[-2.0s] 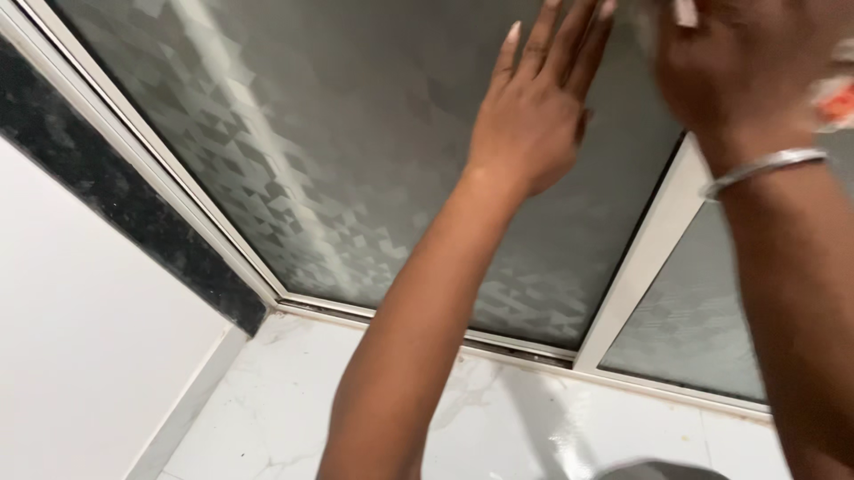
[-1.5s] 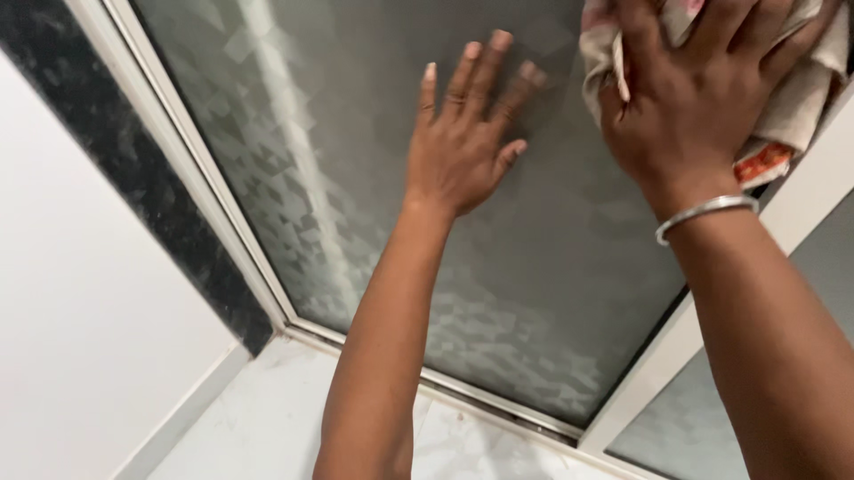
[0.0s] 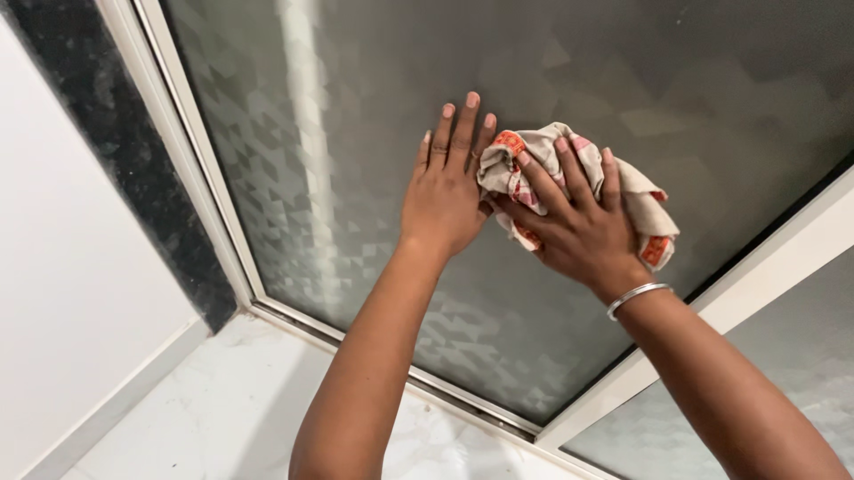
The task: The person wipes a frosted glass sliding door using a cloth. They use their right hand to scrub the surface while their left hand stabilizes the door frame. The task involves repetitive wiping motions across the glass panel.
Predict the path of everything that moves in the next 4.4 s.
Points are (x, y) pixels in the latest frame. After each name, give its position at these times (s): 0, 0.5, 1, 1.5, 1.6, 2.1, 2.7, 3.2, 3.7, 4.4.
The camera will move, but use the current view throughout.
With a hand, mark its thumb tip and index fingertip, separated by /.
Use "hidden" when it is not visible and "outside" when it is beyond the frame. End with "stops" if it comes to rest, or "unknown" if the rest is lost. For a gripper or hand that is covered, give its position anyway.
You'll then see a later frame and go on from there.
beige cloth with orange trim: (576, 191) (649, 89) (658, 97) (561, 217) (576, 188) (587, 149) (572, 106) (585, 79) (528, 131) (587, 168)
left hand: (498, 200)/(488, 115) (497, 214)/(485, 127) (495, 217)/(486, 132) (481, 221)/(484, 133) (480, 223)/(485, 135) (474, 223)/(478, 147) (457, 232)/(474, 156) (465, 236)/(471, 160) (432, 215)/(447, 155) (426, 195)/(434, 110)
right hand: (518, 218)/(498, 183) (567, 127)/(559, 66) (567, 145)/(565, 89) (499, 237)/(484, 201) (510, 215)/(499, 175) (506, 187)/(496, 140) (492, 146)/(482, 98) (504, 125)/(491, 77) (471, 168)/(455, 139) (527, 210)/(510, 175)

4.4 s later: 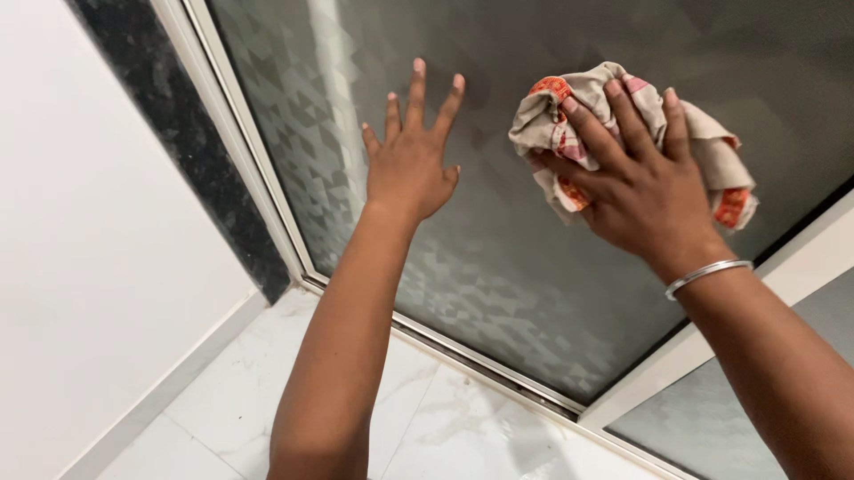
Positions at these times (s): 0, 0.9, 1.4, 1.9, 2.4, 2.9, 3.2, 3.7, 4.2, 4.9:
beige cloth with orange trim: (630, 144) (668, 65) (583, 112) (572, 140) (742, 117) (733, 222) outside outside outside outside
left hand: (452, 174)/(461, 82) (494, 207)/(481, 134) (500, 209)/(482, 136) (494, 210)/(483, 141) (482, 211)/(472, 132) (581, 205)/(588, 122) (789, 192)/(779, 131) outside outside outside
right hand: (560, 190)/(543, 153) (600, 101)/(582, 51) (509, 167)/(494, 119) (514, 181)/(499, 147) (662, 157)/(666, 107) (677, 246)/(691, 223) outside outside outside outside

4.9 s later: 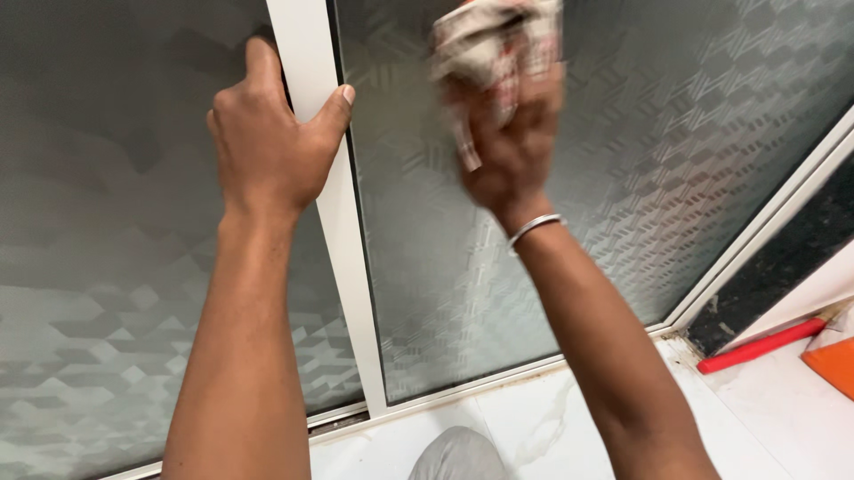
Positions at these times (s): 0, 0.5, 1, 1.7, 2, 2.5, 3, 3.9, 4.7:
beige cloth with orange trim: (496, 64) (526, 71) (445, 126) (491, 85) (400, 31) (411, 98) (407, 104) (400, 117) (388, 171)
left hand: (345, 91)/(295, 87) (340, 86)/(293, 84) (340, 86)/(291, 84) (344, 84)/(293, 82) (342, 83)/(293, 81) (343, 86)/(292, 82) (353, 83)/(302, 67) (455, 170)/(451, 88) (409, 171)/(396, 103)
right hand: (465, 110)/(468, 73) (480, 124)/(487, 79) (430, 173)/(416, 148) (455, 134)/(460, 79) (380, 81)/(377, 26) (396, 153)/(373, 125) unknown

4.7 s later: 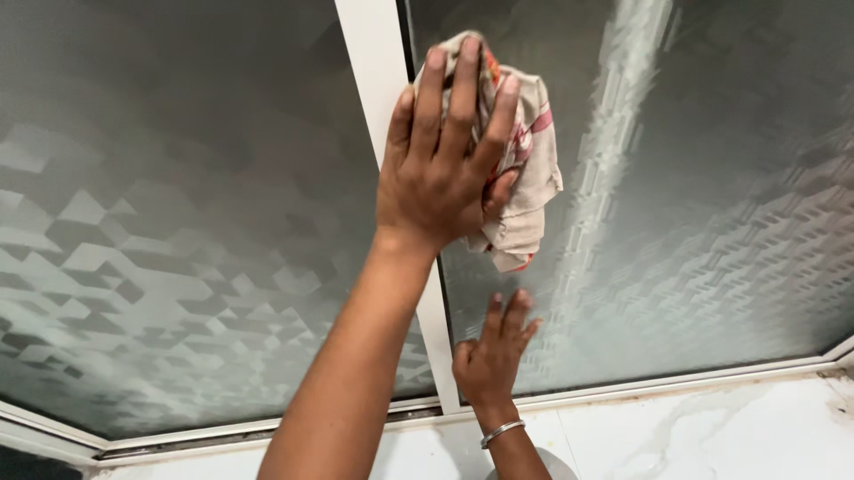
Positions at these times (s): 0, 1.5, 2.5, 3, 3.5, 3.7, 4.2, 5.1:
beige cloth with orange trim: (494, 149) (492, 174) (469, 253) (463, 214) (469, 219) (468, 230) (470, 213) (470, 173)
left hand: (517, 151)/(513, 68) (512, 184)/(502, 118) (476, 251)/(473, 205) (477, 201)/(464, 163) (482, 213)/(480, 175) (483, 215)/(482, 180) (480, 201)/(480, 161) (473, 170)/(464, 128)
right hand: (479, 339)/(507, 293) (535, 224)/(600, 175) (544, 225)/(597, 181) (548, 224)/(599, 181) (550, 226)/(605, 179) stops

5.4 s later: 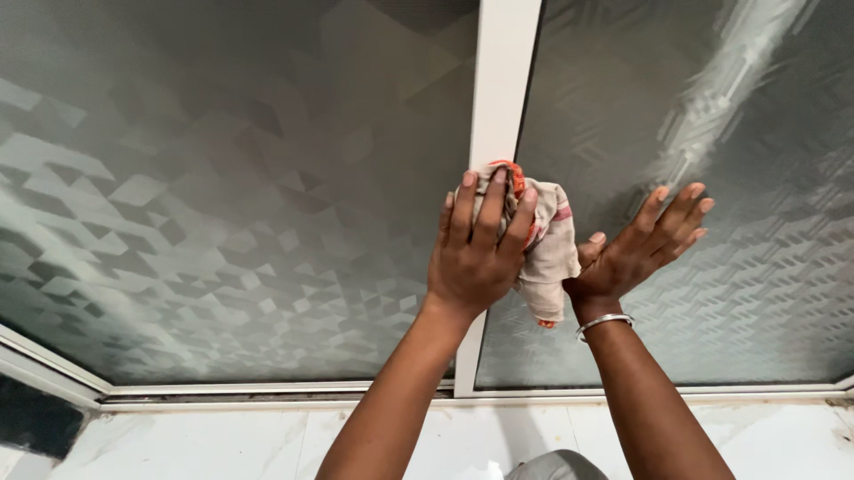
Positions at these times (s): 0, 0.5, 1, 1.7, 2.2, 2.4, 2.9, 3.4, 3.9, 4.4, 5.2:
beige cloth with orange trim: (523, 237) (574, 104) (531, 201) (512, 234) (468, 136) (456, 183) (399, 111) (384, 102) (392, 182) (372, 144) (382, 207)
left hand: (528, 214)/(536, 175) (542, 111)/(533, 34) (503, 187)/(465, 117) (486, 219)/(490, 167) (458, 90)/(473, 32) (470, 151)/(483, 110) (411, 86)/(410, 25) (387, 90)/(376, 32) (410, 169)/(393, 115) (380, 130)/(343, 72) (388, 184)/(362, 144)

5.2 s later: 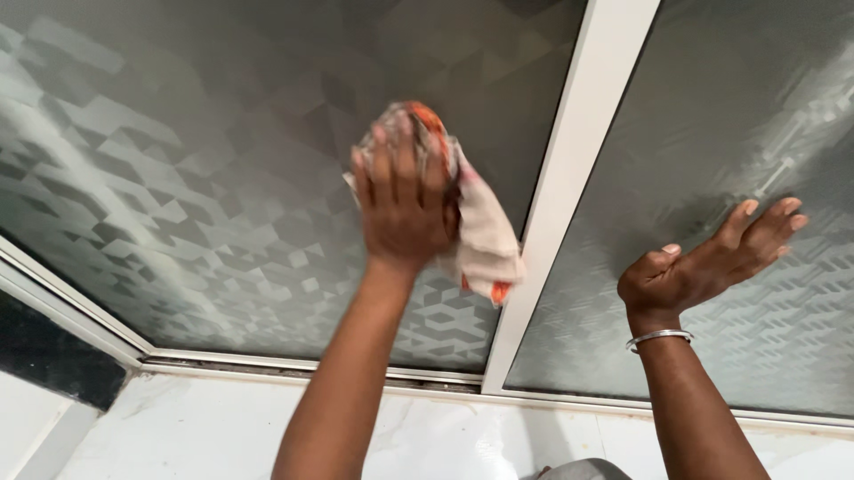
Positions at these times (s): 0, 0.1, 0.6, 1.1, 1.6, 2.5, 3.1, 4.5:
beige cloth with orange trim: (440, 197) (451, 237) (464, 189) (469, 229) (423, 224) (454, 253) (424, 220) (460, 138)
left hand: (448, 175)/(428, 132) (464, 212)/(461, 169) (493, 163)/(504, 121) (491, 210)/(501, 162) (446, 210)/(450, 161) (483, 239)/(477, 195) (450, 201)/(433, 152) (501, 140)/(515, 84)
right hand: (678, 238)/(750, 201) (679, 237)/(750, 199) (676, 238)/(748, 199) (649, 234)/(716, 192) (534, 187)/(585, 120) (542, 195)/(512, 148) (543, 192)/(519, 146) (538, 193)/(521, 147)

